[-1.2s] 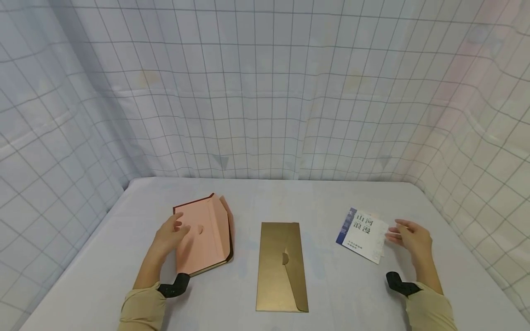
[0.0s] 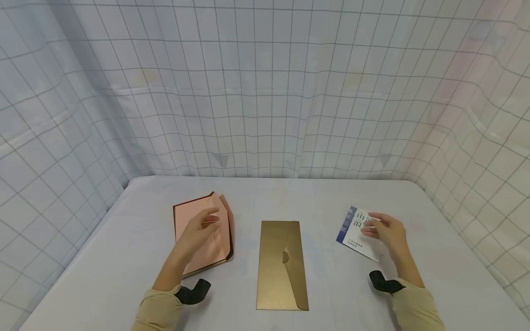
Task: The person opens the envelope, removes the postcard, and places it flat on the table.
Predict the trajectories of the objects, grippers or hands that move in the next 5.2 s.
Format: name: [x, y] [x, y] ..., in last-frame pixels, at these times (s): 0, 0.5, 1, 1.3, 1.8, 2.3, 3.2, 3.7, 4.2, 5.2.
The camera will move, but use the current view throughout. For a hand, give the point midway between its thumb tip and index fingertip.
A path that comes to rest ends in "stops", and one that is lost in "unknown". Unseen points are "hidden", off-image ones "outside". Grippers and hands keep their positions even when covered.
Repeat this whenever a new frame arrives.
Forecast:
left hand: [210, 216] [220, 218] [230, 223] [232, 224] [239, 230] [243, 234] [247, 242] stops
right hand: [362, 217] [350, 218] [340, 220] [336, 221] [328, 224] [320, 228] [308, 235] [303, 240] [301, 240] [293, 243]

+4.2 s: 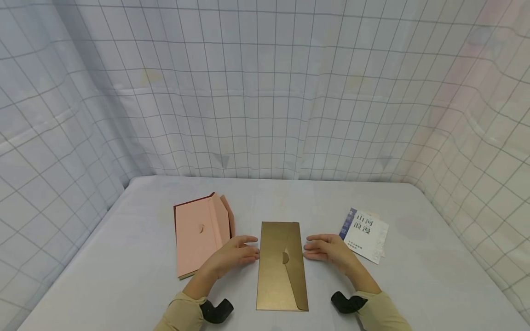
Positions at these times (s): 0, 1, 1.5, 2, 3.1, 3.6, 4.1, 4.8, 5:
gold envelope: [282, 265] [282, 264] [282, 259] [282, 258] [282, 252] [282, 250] [280, 249] stops
left hand: [248, 244] [249, 244] [251, 240] [260, 243] [262, 241] [263, 239] [262, 241] [257, 237] [257, 237]
right hand: [301, 241] [293, 244] [294, 240] [293, 238] [288, 235] [283, 238] [285, 236] [290, 228] [291, 228]

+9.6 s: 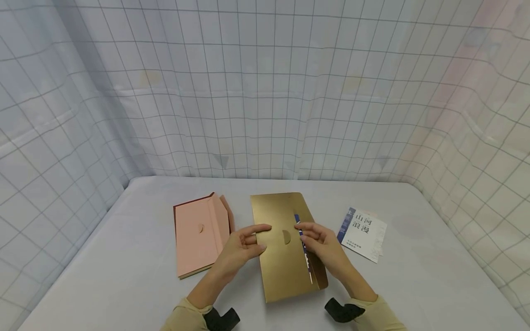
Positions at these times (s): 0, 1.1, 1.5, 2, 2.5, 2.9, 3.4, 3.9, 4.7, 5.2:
right hand: [289, 231] [291, 231] [291, 233] [292, 232] [293, 232] [293, 232] [294, 231] [295, 230] [298, 229] [299, 228]

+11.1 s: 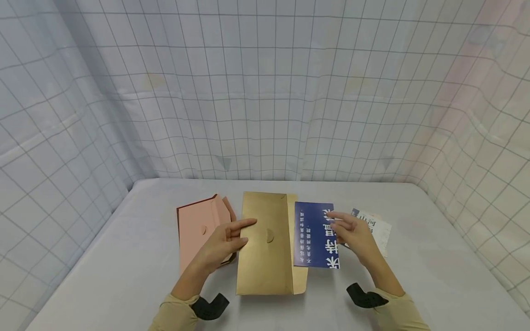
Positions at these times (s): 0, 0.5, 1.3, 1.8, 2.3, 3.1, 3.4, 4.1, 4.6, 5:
gold envelope: [269, 243] [268, 241] [265, 239] [263, 238] [259, 237] [248, 229] [244, 226] [231, 222] [219, 219] [210, 217]
blue postcard with white lettering: [316, 234] [319, 232] [323, 230] [327, 228] [334, 225] [344, 222] [348, 221] [353, 219] stops
left hand: [244, 229] [243, 229] [240, 227] [236, 226] [231, 225] [219, 218] [215, 215] [201, 211] [189, 209] [180, 209]
right hand: [321, 220] [325, 218] [328, 216] [333, 214] [341, 212] [352, 210] [356, 210] [362, 210] stops

